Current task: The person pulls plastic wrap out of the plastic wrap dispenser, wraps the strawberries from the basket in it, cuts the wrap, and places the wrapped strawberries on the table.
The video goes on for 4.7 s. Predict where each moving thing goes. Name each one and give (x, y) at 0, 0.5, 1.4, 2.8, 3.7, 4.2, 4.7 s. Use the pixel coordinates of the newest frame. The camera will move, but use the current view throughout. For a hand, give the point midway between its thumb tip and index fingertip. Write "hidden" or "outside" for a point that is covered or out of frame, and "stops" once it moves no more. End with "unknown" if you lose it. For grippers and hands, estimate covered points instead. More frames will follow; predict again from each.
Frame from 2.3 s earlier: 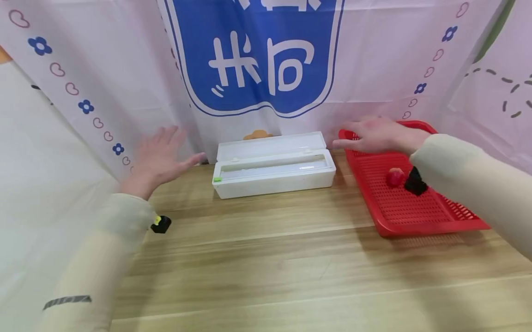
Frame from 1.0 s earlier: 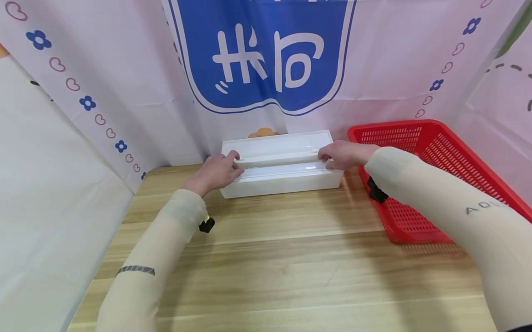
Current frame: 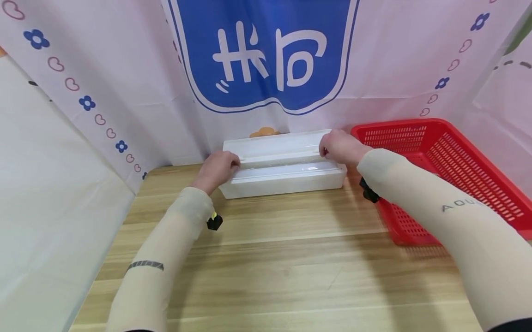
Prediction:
clear plastic wrap: (281, 167) (282, 166) (282, 158) (281, 130) (280, 112) (281, 103) (280, 96)
left hand: (233, 168) (236, 171) (229, 151) (217, 99) (206, 57) (201, 40) (188, 28)
right hand: (317, 157) (316, 155) (323, 143) (330, 90) (339, 42) (351, 25) (354, 10)

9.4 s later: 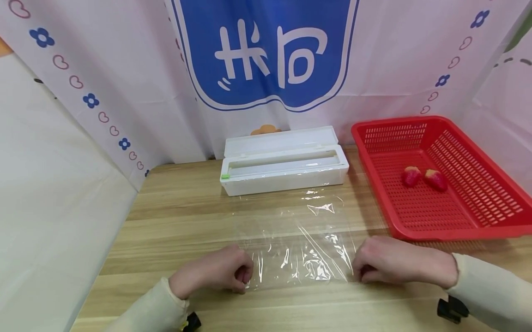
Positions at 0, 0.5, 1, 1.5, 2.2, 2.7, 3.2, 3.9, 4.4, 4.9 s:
red strawberry: (411, 176) (411, 176) (411, 176) (411, 176) (411, 176) (411, 175) (409, 174) (394, 153) (350, 169) (312, 210)
right hand: (353, 281) (357, 273) (382, 196) (394, 157) (395, 171) (391, 176) (392, 177) (382, 156) (340, 173) (301, 211)

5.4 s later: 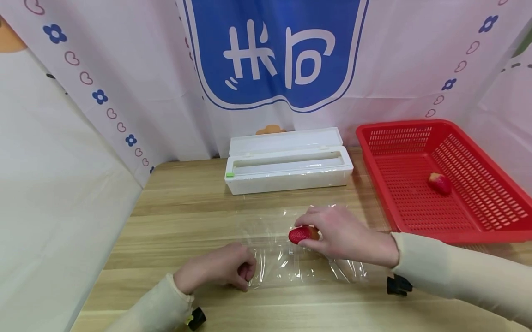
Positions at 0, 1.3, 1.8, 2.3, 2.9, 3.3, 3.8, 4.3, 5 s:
red strawberry: (303, 234) (297, 258) stops
left hand: (238, 285) (238, 285) (241, 289) (236, 288) (241, 283) (243, 272) (242, 262) (238, 260) (231, 244)
right hand: (289, 236) (285, 260) (285, 260) (285, 261) (282, 260) (282, 264) (288, 263) (287, 262) (286, 259)

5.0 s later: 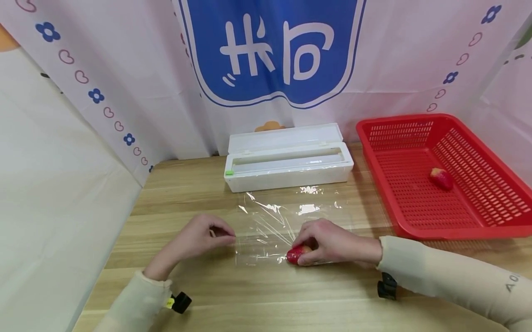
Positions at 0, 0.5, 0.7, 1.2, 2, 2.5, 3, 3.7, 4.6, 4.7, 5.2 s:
left hand: (231, 243) (284, 251) (290, 253) (294, 255) (292, 254) (292, 255) (292, 255) (292, 255) (293, 253) (293, 252) (286, 245)
right hand: (287, 256) (289, 250) (289, 250) (289, 250) (325, 262) (339, 265) (348, 265) (337, 248) (295, 259) (295, 257) (294, 250)

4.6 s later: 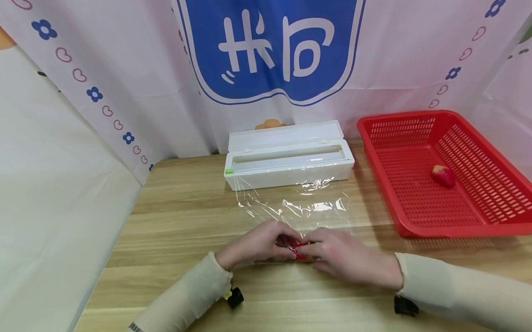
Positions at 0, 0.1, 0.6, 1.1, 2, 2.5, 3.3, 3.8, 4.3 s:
clear plastic wrap: (294, 216) (294, 216) (294, 212) (293, 209) (293, 206) (293, 205) (292, 199) (292, 196) (291, 193)
red strawberry: (301, 252) (301, 251) (303, 248) (301, 245) (299, 242) (299, 239) (295, 228) (293, 222) (292, 217)
left hand: (293, 251) (293, 251) (286, 243) (292, 247) (289, 241) (287, 235) (288, 230) (286, 221) (284, 216)
right hand: (296, 258) (295, 256) (295, 249) (294, 244) (295, 244) (293, 238) (292, 228) (291, 219) (290, 214)

